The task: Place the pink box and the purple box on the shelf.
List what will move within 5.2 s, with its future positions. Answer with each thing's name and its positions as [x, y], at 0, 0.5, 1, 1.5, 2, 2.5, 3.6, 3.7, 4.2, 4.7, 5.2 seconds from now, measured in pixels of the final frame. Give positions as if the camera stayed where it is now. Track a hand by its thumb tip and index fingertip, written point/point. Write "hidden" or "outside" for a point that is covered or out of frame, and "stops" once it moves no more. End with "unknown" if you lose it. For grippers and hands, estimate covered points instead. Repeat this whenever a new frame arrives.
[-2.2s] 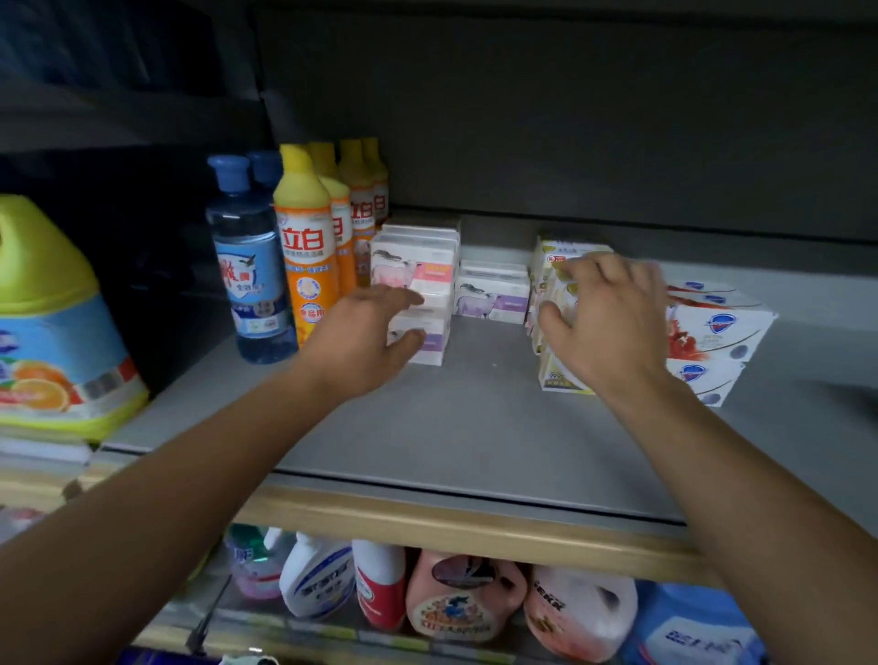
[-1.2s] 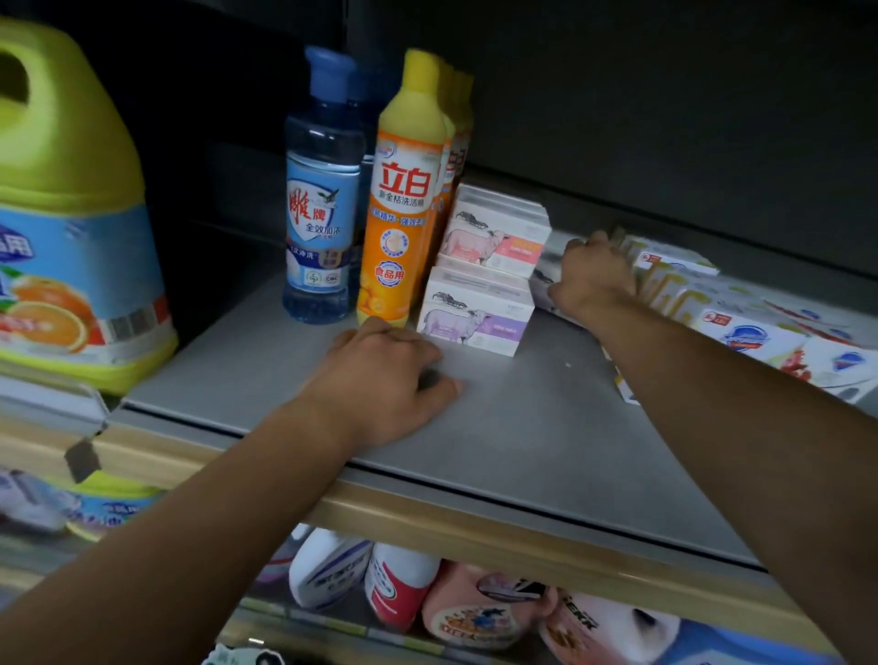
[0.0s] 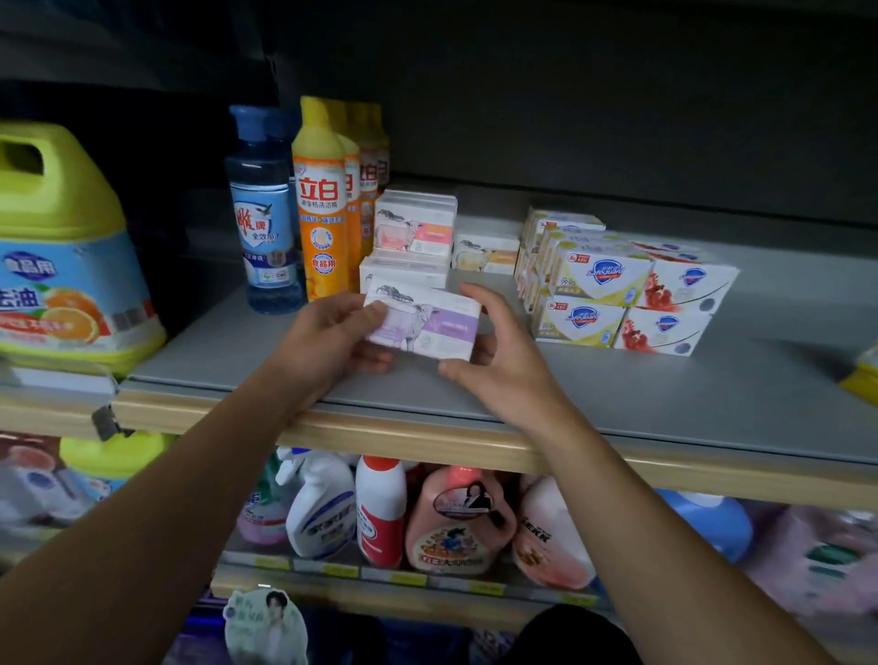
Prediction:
purple and white sheep soap box: [423, 321] [426, 328] [421, 332] [423, 327] [431, 343] [420, 318] [405, 231] [412, 234] stops
left hand: [383, 307]/[392, 311] [388, 300]/[389, 325] [376, 291]/[396, 307] [383, 314]/[392, 292] [401, 332]/[405, 309] [360, 359]/[354, 335] [353, 356]/[354, 342] [353, 355]/[356, 337] [443, 261]/[441, 233] [518, 233]/[515, 214] [508, 256]/[495, 237]
right hand: [438, 367]/[454, 289] [466, 300]/[452, 337] [447, 359]/[459, 309] [454, 352]/[456, 308] [462, 338]/[467, 307] [415, 320]/[418, 269] [404, 228]/[411, 192] [427, 219]/[438, 189] [564, 257]/[578, 237] [567, 257]/[579, 246] [566, 258]/[580, 253]

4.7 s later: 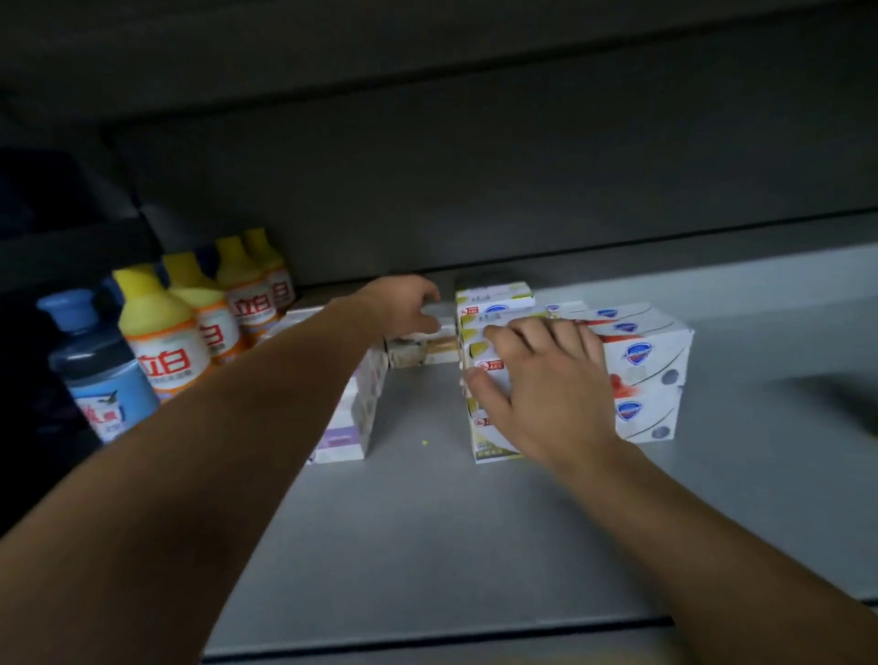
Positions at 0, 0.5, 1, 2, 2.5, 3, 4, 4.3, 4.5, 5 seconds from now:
yellow and white sheep soap box: [423, 350] [438, 347] [418, 284] [288, 501] [274, 498] [301, 494] [314, 526] [302, 515] [282, 420] [281, 385]
left hand: [438, 327]/[434, 303] [444, 344]/[428, 324] [427, 263]/[411, 248] [232, 515]/[244, 480] [170, 497]/[235, 505] [207, 541]/[233, 468] [251, 525]/[262, 489] [224, 567]/[233, 530] [216, 575]/[232, 521] [220, 567]/[235, 522]
right hand: [476, 365]/[497, 339] [477, 365]/[500, 347] [473, 362]/[493, 336] [318, 502]/[337, 455] [301, 486]/[330, 514] [357, 503]/[352, 463] [317, 535]/[327, 465] [292, 522]/[295, 457] [275, 428]/[278, 374] [278, 381]/[279, 344]

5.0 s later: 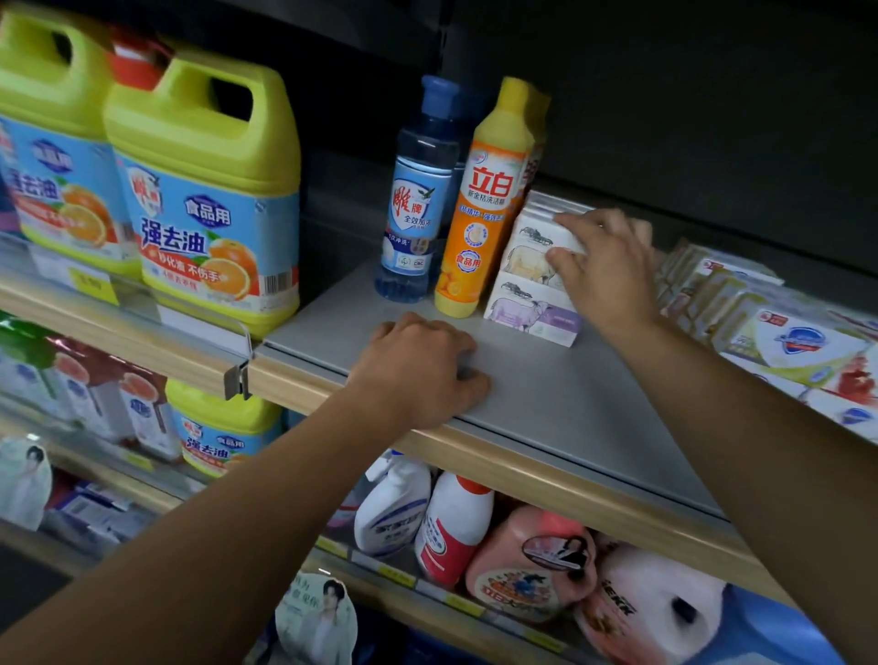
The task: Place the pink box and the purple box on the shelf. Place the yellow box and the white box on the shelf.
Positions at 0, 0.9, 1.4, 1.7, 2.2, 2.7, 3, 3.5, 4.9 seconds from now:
yellow and white sheep soap box: [540, 252] [560, 258] stops
white and yellow Safeguard box: [789, 333] [789, 333] [789, 333] [791, 342] [748, 399] [706, 424] [720, 404] [709, 413] [627, 375]
left hand: [484, 370]/[470, 344] [558, 384]/[556, 350] [773, 326]/[784, 260] [776, 333]/[773, 289] [728, 384]/[730, 360] [713, 366]/[696, 396] [686, 335]/[673, 389] [664, 404]/[673, 360] [566, 382]/[515, 369]
right hand: [554, 247]/[560, 215] [779, 470]/[792, 445] [786, 473]/[791, 458] [789, 473]/[790, 453] [791, 479]/[811, 444] [719, 449]/[731, 400] [790, 395]/[738, 425] [750, 433]/[767, 392] [632, 375]/[634, 328]

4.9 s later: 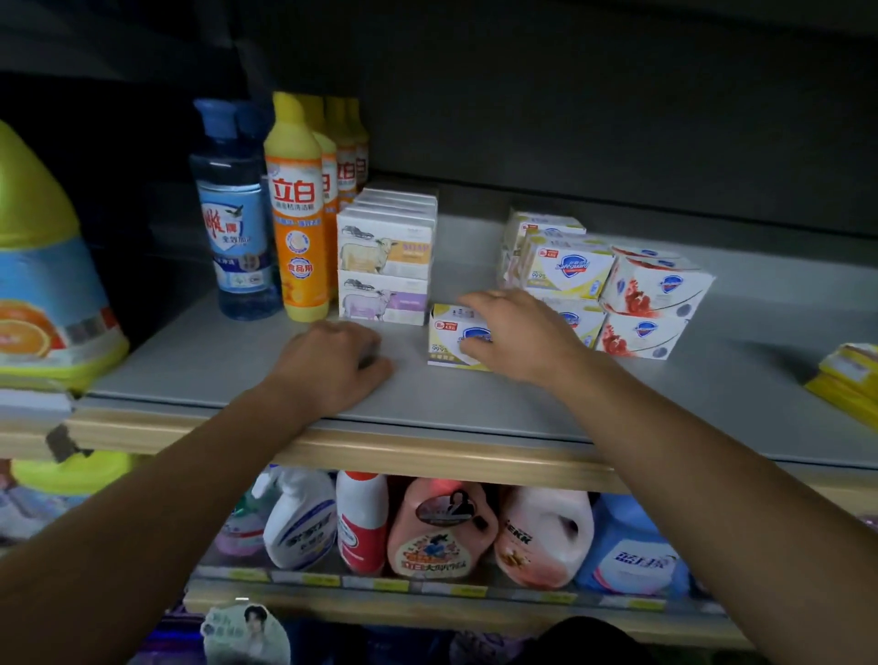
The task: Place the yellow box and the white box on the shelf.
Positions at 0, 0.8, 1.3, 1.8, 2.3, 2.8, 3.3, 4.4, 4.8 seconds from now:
white and yellow Safeguard box: [464, 339] [464, 229] [454, 256] [460, 246] [467, 253] stops
white and yellow Safeguard box: [573, 321] [573, 321] [573, 321] [573, 321] [573, 321] [573, 321] [566, 327] [608, 340] [636, 344]
left hand: [395, 359]/[369, 357] [402, 343]/[387, 332] [400, 347]/[388, 327] [401, 345]/[389, 323] [400, 346]/[385, 326] [468, 361]/[462, 337] [558, 320]/[545, 277] [589, 320]/[590, 330] [614, 319]/[583, 362]
right hand: [463, 338]/[462, 297] [462, 226]/[465, 207] [449, 256]/[455, 235] [442, 256]/[460, 234] [448, 279]/[458, 254] [632, 394]/[629, 372] [633, 391]/[634, 380] [628, 356]/[633, 336] [693, 327]/[656, 363]

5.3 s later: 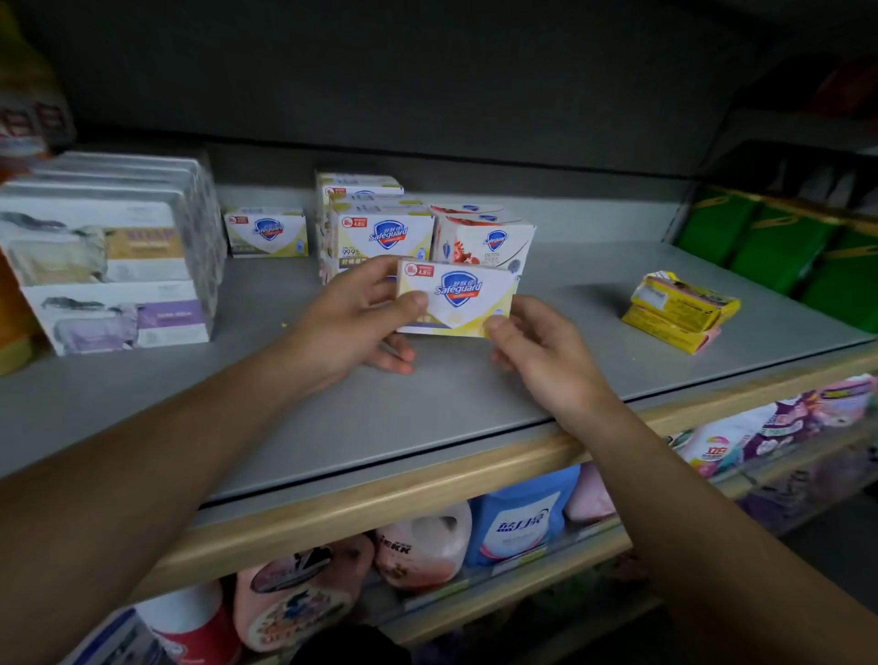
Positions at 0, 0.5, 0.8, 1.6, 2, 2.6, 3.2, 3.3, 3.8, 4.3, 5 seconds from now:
white and yellow Safeguard box: [456, 298] [456, 310] [443, 324] [251, 163] [272, 186] [267, 237] stops
white and yellow Safeguard box: [383, 236] [383, 236] [383, 236] [383, 236] [383, 236] [383, 236] [362, 226] [357, 222] [350, 299] [372, 303] [371, 290]
left hand: [424, 296]/[429, 274] [426, 325]/[433, 289] [417, 311]/[423, 301] [223, 160]/[230, 92] [265, 186]/[263, 160] [257, 218]/[256, 200] [300, 198]/[301, 172] [309, 223]/[306, 191] [321, 277]/[330, 276] [341, 271]/[338, 310] [339, 295]/[335, 237]
right hand: [486, 321]/[487, 299] [472, 345]/[478, 286] [450, 348]/[453, 294] [349, 222]/[356, 183] [343, 229]/[354, 199] [346, 227]/[355, 200] [375, 245]/[372, 185] [366, 243]/[363, 186] [375, 353]/[384, 265] [418, 275]/[400, 321] [404, 312]/[409, 274]

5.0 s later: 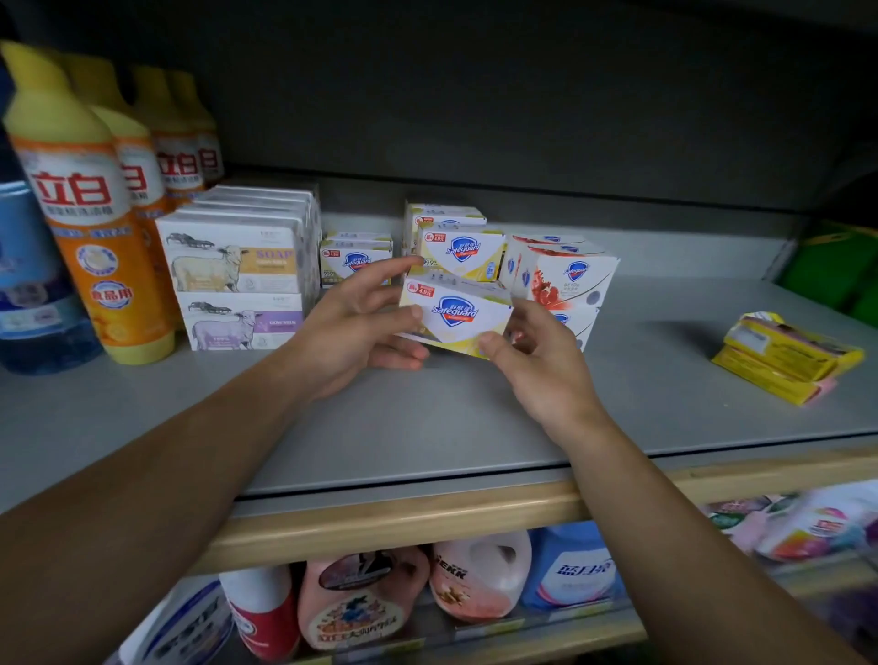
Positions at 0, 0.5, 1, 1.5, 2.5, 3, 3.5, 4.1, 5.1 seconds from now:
white and yellow Safeguard box: [454, 313] [443, 310] [419, 353] [361, 195] [361, 274] [353, 270] stops
white and yellow Safeguard box: [461, 252] [461, 252] [461, 252] [461, 252] [461, 252] [461, 252] [439, 242] [408, 277] [444, 315]
left hand: [425, 315]/[424, 262] [419, 314]/[422, 293] [418, 345]/[411, 310] [356, 182]/[356, 149] [360, 275]/[355, 239] [394, 231]/[394, 215] [404, 315]/[409, 301] [415, 287]/[408, 268] [408, 289]/[424, 291]
right hand: [481, 335]/[489, 300] [477, 340]/[483, 296] [465, 329]/[465, 311] [421, 279]/[441, 220] [424, 286]/[442, 228] [423, 284]/[441, 227] [453, 256]/[434, 215] [422, 284]/[415, 247] [489, 306]/[471, 335]

